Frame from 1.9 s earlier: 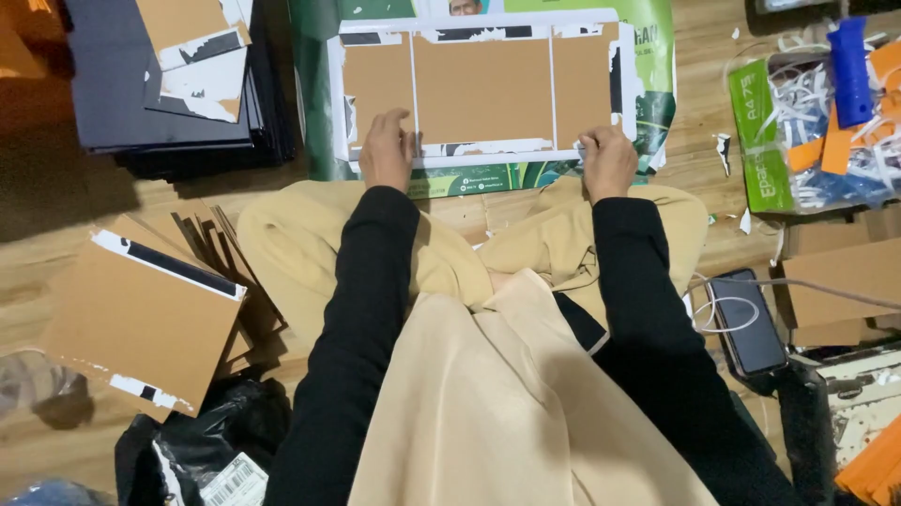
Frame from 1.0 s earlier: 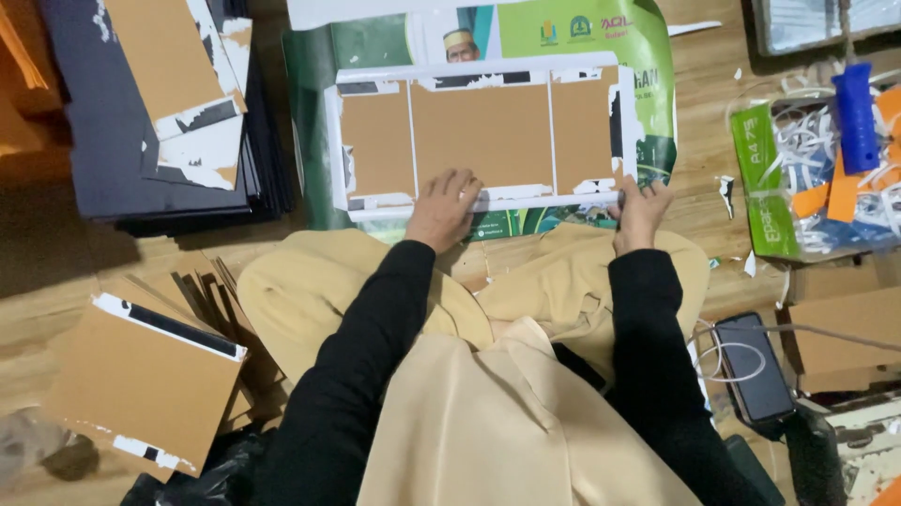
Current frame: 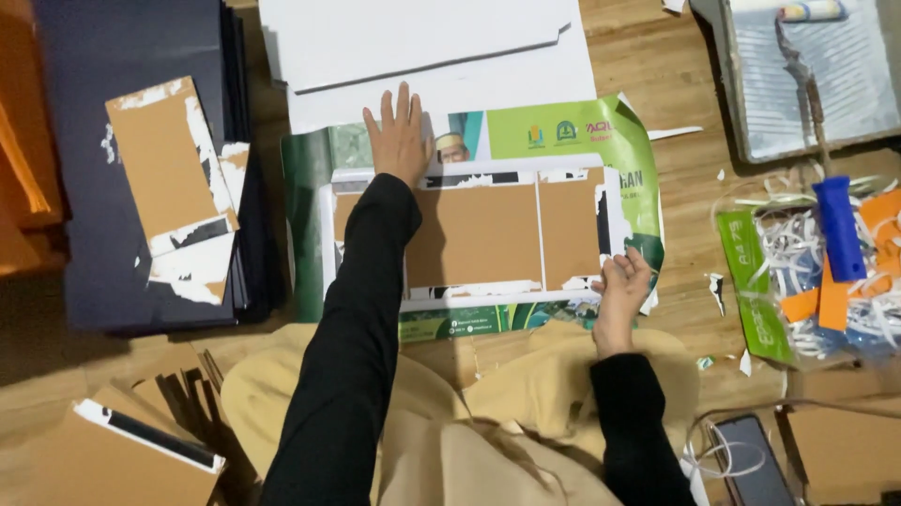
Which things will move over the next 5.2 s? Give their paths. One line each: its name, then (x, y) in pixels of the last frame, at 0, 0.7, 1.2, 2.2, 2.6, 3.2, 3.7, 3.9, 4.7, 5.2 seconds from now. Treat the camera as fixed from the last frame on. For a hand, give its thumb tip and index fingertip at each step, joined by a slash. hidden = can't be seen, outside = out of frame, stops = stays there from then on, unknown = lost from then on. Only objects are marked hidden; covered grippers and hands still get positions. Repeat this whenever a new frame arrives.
left hand: (432, 134)/(415, 95) (433, 104)/(420, 84) (398, 302)/(407, 306) (489, 300)/(502, 288) (497, 285)/(502, 280) (495, 311)/(505, 286) (496, 323)/(504, 289) (495, 322)/(504, 289) (498, 318)/(506, 284) (497, 294)/(502, 283)
right hand: (611, 263)/(630, 250) (611, 244)/(623, 238) (604, 256)/(601, 256) (608, 294)/(601, 300) (607, 291)/(599, 297) (722, 320)/(755, 308) (778, 452)/(807, 447) (757, 450)/(808, 446) (831, 423)/(855, 423) (538, 312)/(533, 305)

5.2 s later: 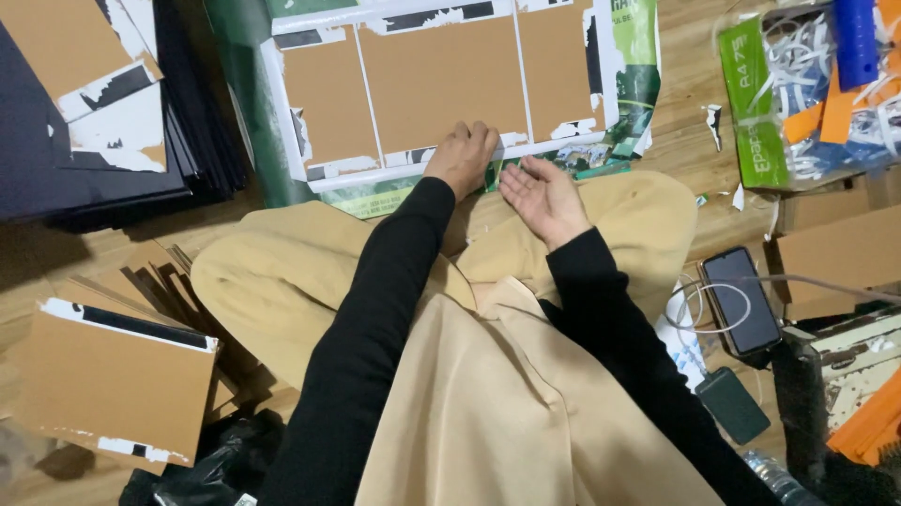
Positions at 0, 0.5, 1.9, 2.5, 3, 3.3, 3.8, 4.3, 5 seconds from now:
small green plastic scraper: hidden (601, 170) (601, 170) (601, 170) (601, 170) (601, 170) (601, 170) (595, 172) (567, 125)
left hand: (481, 154)/(485, 139) (483, 154)/(485, 135) (491, 147)/(492, 129) (516, 149)/(492, 125) (533, 139)/(505, 113) (531, 139)/(509, 112) (550, 134)/(519, 102) (544, 131)/(519, 103) (542, 127)/(518, 99)
right hand: (526, 160)/(520, 159) (523, 156)/(518, 154) (535, 159)/(549, 123) (552, 133)/(552, 113) (549, 136)/(565, 109) (575, 138)/(578, 106) (592, 121)/(590, 99) (607, 180)/(603, 159) (568, 140)/(584, 134)

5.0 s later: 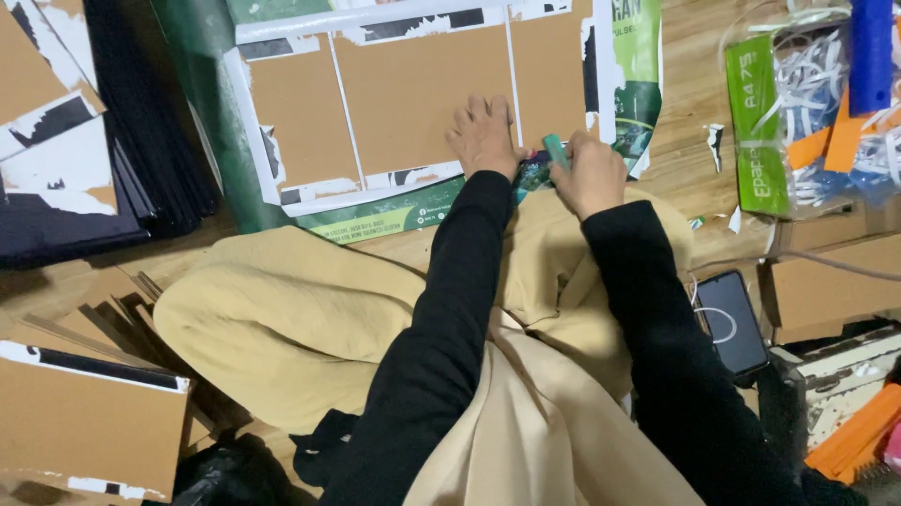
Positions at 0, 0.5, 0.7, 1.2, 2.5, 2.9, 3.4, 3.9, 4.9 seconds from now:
small green plastic scraper: (556, 150) (574, 141) (591, 138) (593, 139) (513, 153) (519, 151) (488, 169) (582, 142) (402, 199)
left hand: (530, 151)/(505, 122) (531, 153)/(502, 120) (531, 152)/(503, 119) (491, 176)/(468, 135) (455, 174)/(440, 154) (460, 171)/(443, 152) (453, 171)/(442, 153) (440, 183)/(424, 162) (370, 189)/(356, 174)
right hand: (557, 166)/(574, 162) (573, 154)/(589, 154) (586, 147)/(603, 149) (588, 154)/(605, 150) (516, 166)/(530, 156) (519, 164)/(531, 146) (489, 182)/(501, 170) (580, 155)/(596, 150) (426, 200)/(427, 188)

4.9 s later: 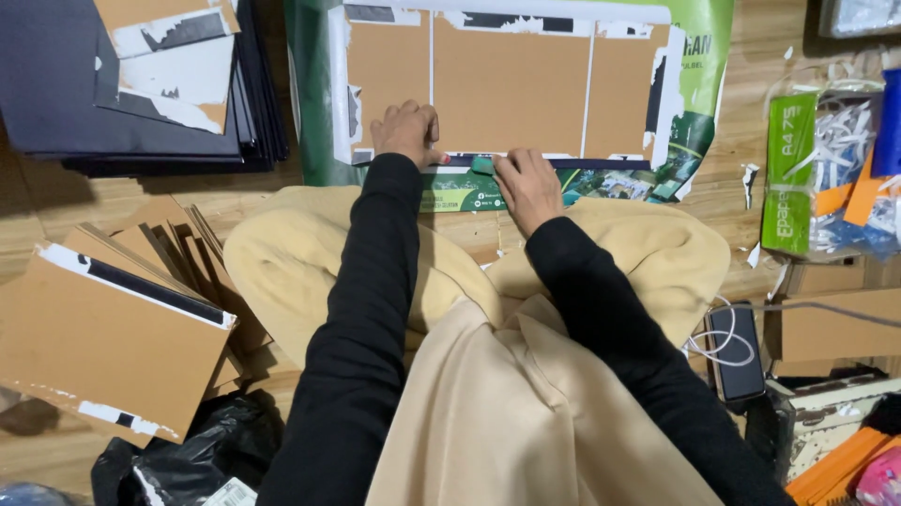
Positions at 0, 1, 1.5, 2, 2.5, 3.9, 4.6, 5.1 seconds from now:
small green plastic scraper: (484, 166) (562, 160) (487, 155) (464, 162) (644, 152) (437, 157) (579, 148) hidden
left hand: (443, 156)/(434, 139) (445, 159)/(431, 140) (444, 159)/(432, 141) (444, 159)/(431, 141) (394, 161)/(380, 136) (380, 138)/(377, 132) (424, 154)/(376, 108) (399, 149)/(379, 114)
right hand: (496, 175)/(499, 164) (559, 175)/(574, 164) (492, 168)/(500, 160) (462, 179)/(478, 167) (637, 163)/(652, 168) (444, 171)/(455, 166) (579, 164)/(594, 157) (415, 174)/(423, 160)

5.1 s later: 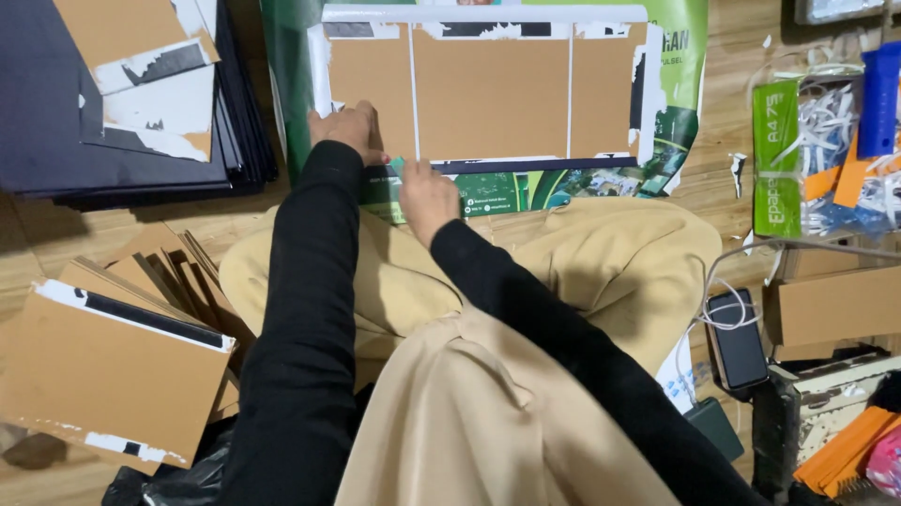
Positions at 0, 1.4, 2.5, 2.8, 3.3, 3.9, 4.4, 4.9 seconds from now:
small green plastic scraper: hidden (527, 155) (331, 171) (326, 176) (491, 163) (656, 151) hidden hidden
left hand: (388, 162)/(365, 129) (499, 134)/(455, 106) (514, 113)/(462, 114) (516, 108)/(463, 111) (514, 117)/(460, 115) (462, 146)/(422, 115) (348, 153)/(343, 155) (369, 181)/(329, 200)
right hand: (405, 185)/(412, 171) (519, 181)/(518, 175) (332, 178)/(336, 169) (327, 177)/(328, 169) (341, 184)/(346, 176) (640, 161)/(668, 149) (663, 149)/(682, 130) (673, 151)/(693, 133)

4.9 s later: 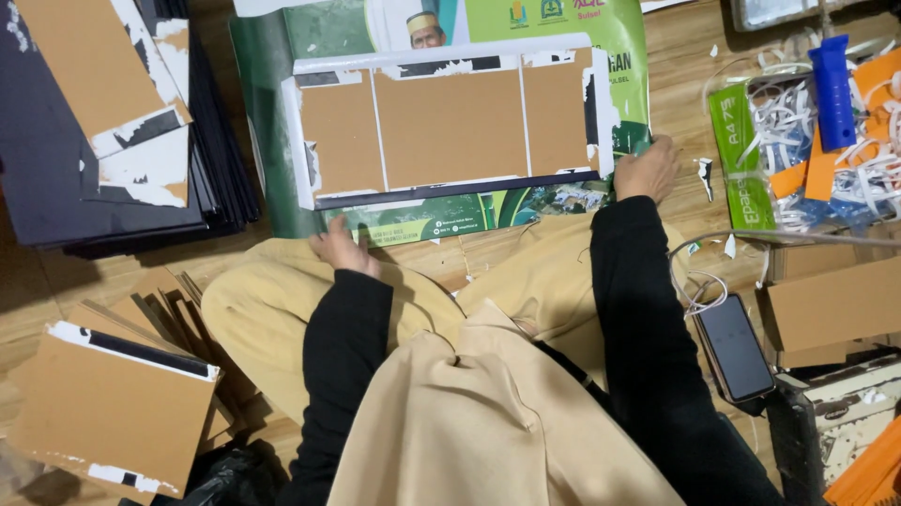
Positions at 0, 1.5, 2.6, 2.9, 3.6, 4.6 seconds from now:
small green plastic scraper: hidden hidden (643, 160) (519, 22) (611, 51) (577, 46)
left hand: (342, 213)/(311, 234) (491, 110)/(491, 47) (504, 87)/(497, 55) (500, 86)/(495, 54) (498, 82)/(495, 55) (396, 99)/(384, 63)
right hand: (636, 161)/(654, 142) (521, 78)/(515, 37) (640, 172)/(653, 153) (524, 38)/outside (601, 66)/(619, 58) (575, 62)/(588, 49)

